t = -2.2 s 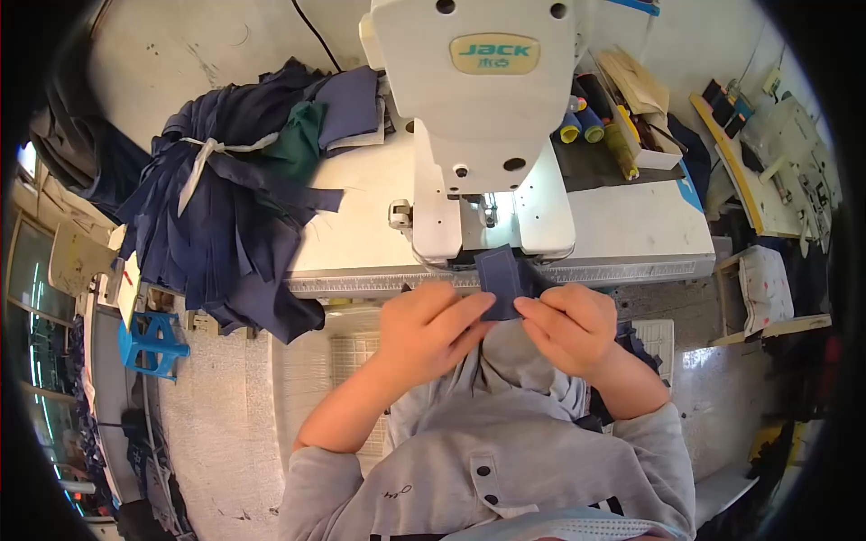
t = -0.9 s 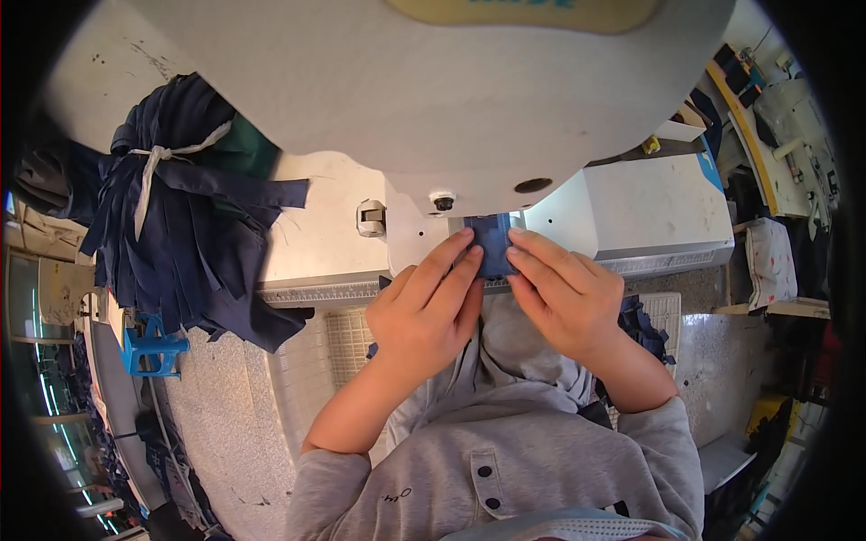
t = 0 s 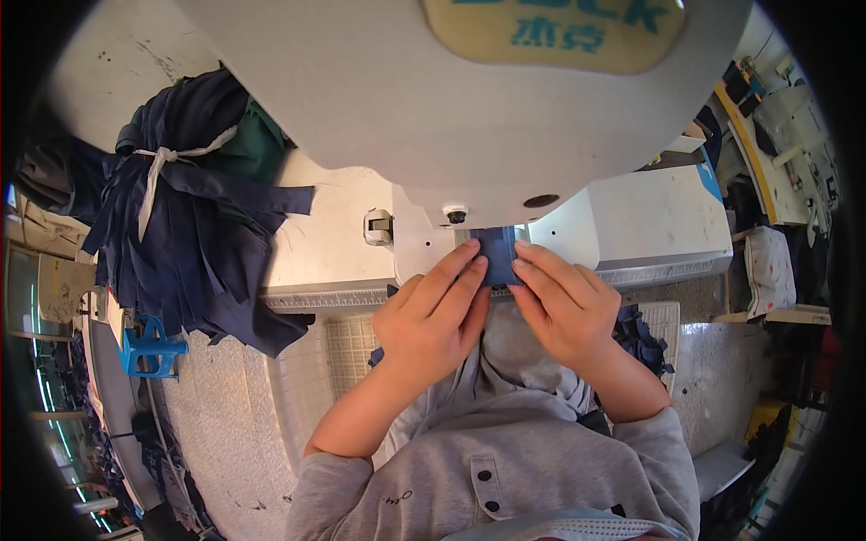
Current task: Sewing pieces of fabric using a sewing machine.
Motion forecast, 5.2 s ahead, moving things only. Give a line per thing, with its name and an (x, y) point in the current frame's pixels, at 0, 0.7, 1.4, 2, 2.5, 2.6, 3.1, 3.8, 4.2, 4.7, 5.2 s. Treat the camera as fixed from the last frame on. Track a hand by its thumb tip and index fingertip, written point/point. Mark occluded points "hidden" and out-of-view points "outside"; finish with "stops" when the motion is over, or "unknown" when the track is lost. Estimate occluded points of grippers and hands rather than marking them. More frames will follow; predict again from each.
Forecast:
navy fabric tab: (497, 256) (496, 256) (499, 254) (497, 259) (501, 265) (501, 267) (501, 265) (503, 250) (501, 248) (424, 254) (388, 275)
navy fabric tab: hidden hidden hidden hidden hidden hidden (526, 315) (561, 243) (553, 241) (506, 255) (490, 255)
left hand: (470, 286)/(479, 262) (474, 284)/(480, 261) (472, 287)/(481, 263) (483, 290)/(480, 267) (488, 300)/(482, 274) (488, 303)/(482, 277) (486, 302)/(481, 274) (485, 281)/(494, 254) (488, 281)/(492, 257) (464, 292)/(466, 284) (475, 288)/(479, 266)
right hand: (514, 285)/(519, 261) (514, 284)/(520, 263) (515, 284)/(519, 262) (514, 294)/(520, 271) (514, 311)/(529, 286) (514, 320)/(533, 297) (512, 327)/(529, 317) (554, 292)/(558, 274) (552, 290)/(557, 272) (516, 300)/(517, 284) (504, 289)/(505, 267)

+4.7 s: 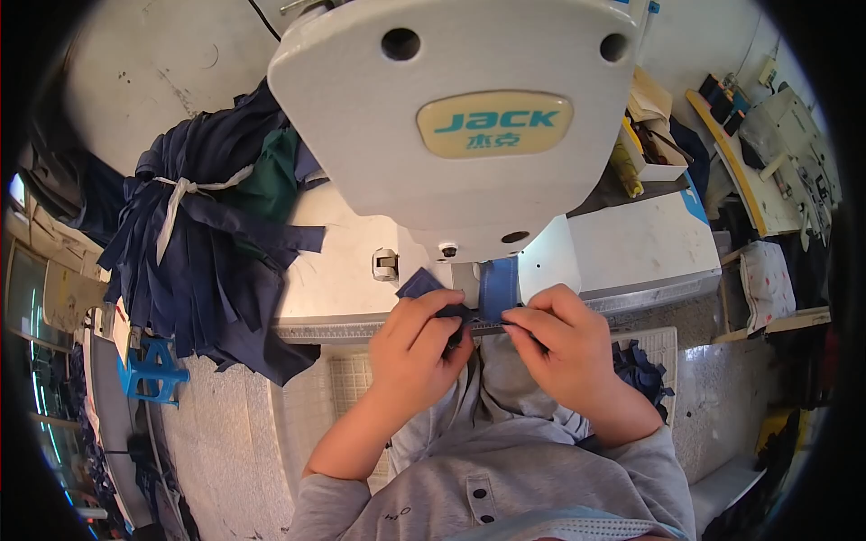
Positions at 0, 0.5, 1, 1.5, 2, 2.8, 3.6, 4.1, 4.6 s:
navy fabric tab: (425, 289) (393, 308) (391, 310) (392, 309) (392, 309) (395, 304) stops
navy fabric tab: hidden hidden hidden hidden hidden (516, 344) (563, 315) (548, 284) (543, 277)
left hand: (461, 323)/(462, 314) (472, 319)/(475, 299) (467, 319)/(471, 301) unknown
right hand: (509, 329)/(509, 313) (498, 320)/(498, 299) (497, 319)/(499, 298) (500, 319)/(498, 298) (500, 318)/(500, 299) (501, 357)/(516, 337) (544, 349)/(546, 330) (541, 328)/(543, 312) (538, 324)/(543, 307)

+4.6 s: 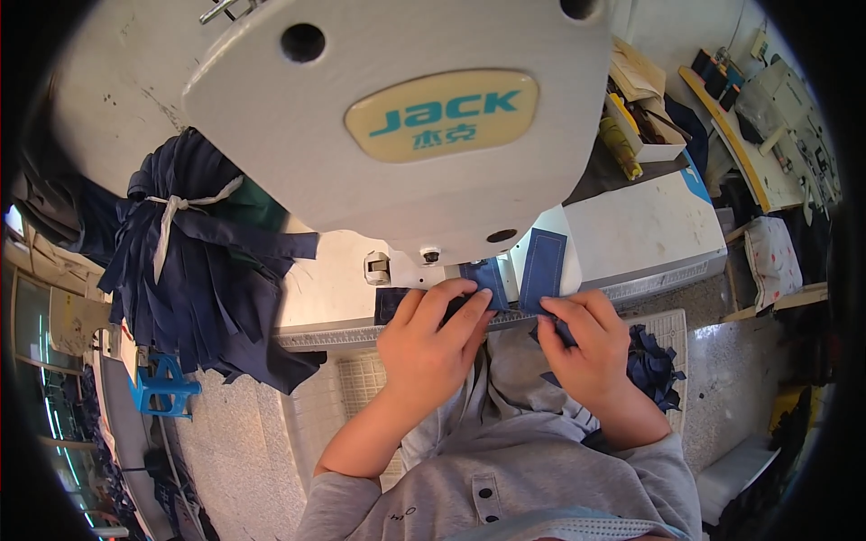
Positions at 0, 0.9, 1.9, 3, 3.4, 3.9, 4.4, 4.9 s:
navy fabric tab: (394, 304) (377, 317) (376, 325) stops
navy fabric tab: (484, 283) (406, 291) (398, 297) (399, 296) (400, 296) stops
navy fabric tab: (543, 270) (483, 284) (481, 288) (484, 288) (485, 288) (489, 292) stops
navy fabric tab: hidden hidden hidden hidden hidden hidden (511, 341) (542, 343)
left hand: (481, 314)/(484, 292) (447, 325)/(460, 312) (468, 318)/(470, 300) unknown
right hand: (540, 319)/(544, 301) (493, 320)/(492, 305) (500, 320)/(493, 297) (502, 317)/(495, 295) (501, 318)/(497, 296) (502, 338)/(513, 314) (491, 357)/(508, 339) (522, 349)/(527, 333)

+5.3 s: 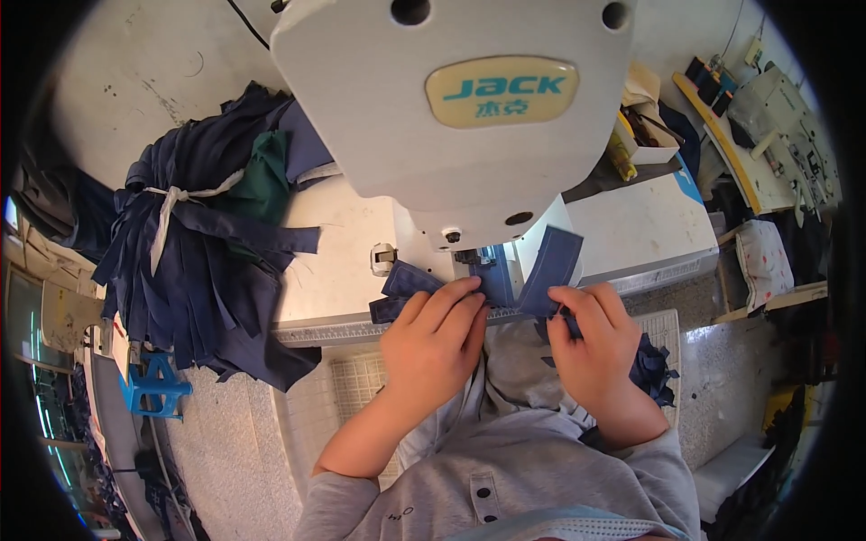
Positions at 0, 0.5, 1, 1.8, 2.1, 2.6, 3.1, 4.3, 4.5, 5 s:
navy fabric tab: (494, 279) (493, 275) (488, 273) (410, 283) (404, 284) (405, 285) (407, 285) (409, 285) (409, 285) (409, 292)
navy fabric tab: (551, 270) (548, 272) (544, 264) (486, 282) (485, 280) (485, 282) stops
right hand: (555, 318)/(551, 294) (556, 316)/(551, 295) (552, 303)/(549, 283) (511, 305)/(502, 283) stops

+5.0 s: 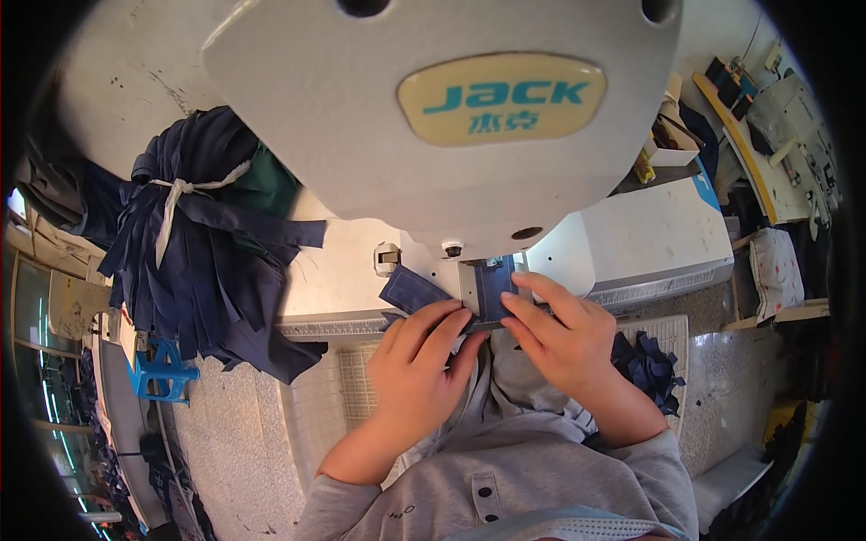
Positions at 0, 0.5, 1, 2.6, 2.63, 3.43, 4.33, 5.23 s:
navy fabric tab: hidden hidden hidden (491, 263) (489, 263) (496, 285) stops
right hand: (508, 323)/(510, 298) (510, 327)/(510, 305) (509, 328)/(510, 308) (513, 318)/(516, 281) (514, 321)/(518, 281) (518, 320)/(519, 294) (517, 315)/(513, 285) (517, 313)/(513, 282)

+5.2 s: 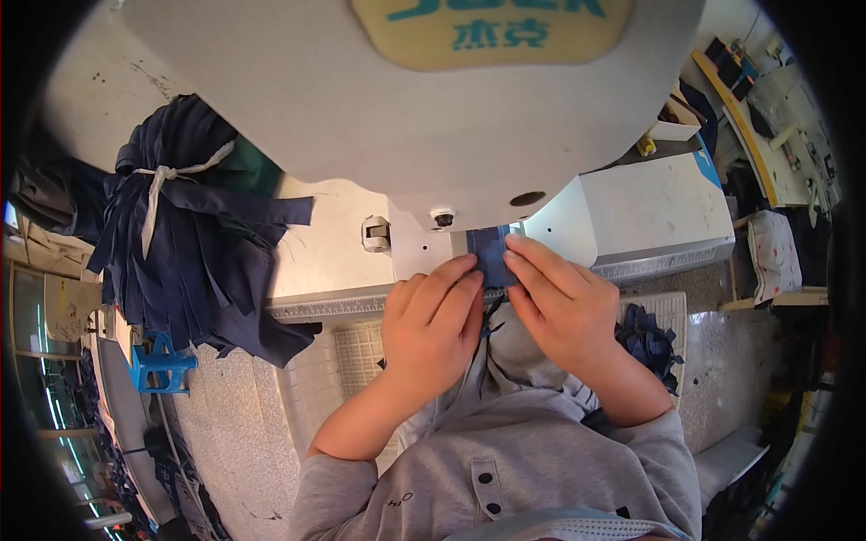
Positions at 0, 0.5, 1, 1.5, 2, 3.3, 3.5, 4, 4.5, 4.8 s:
navy fabric tab: (491, 257) (493, 259) (497, 260) (492, 266) (492, 273) (490, 260) (488, 258) (472, 331) hidden hidden
navy fabric tab: hidden hidden hidden hidden hidden hidden hidden (518, 336) (490, 258) (494, 258)
left hand: (474, 289)/(475, 275) (476, 292)/(478, 276) (327, 270)/(296, 223) unknown
right hand: (514, 289)/(509, 256) (516, 288)/(511, 257) (504, 296)/(511, 262) (501, 302)/(512, 271) (505, 306)/(514, 276) (503, 287)/(511, 258) (503, 288)/(509, 258) (510, 344)/(515, 321) (511, 291)/(507, 267) (509, 297)/(508, 256)

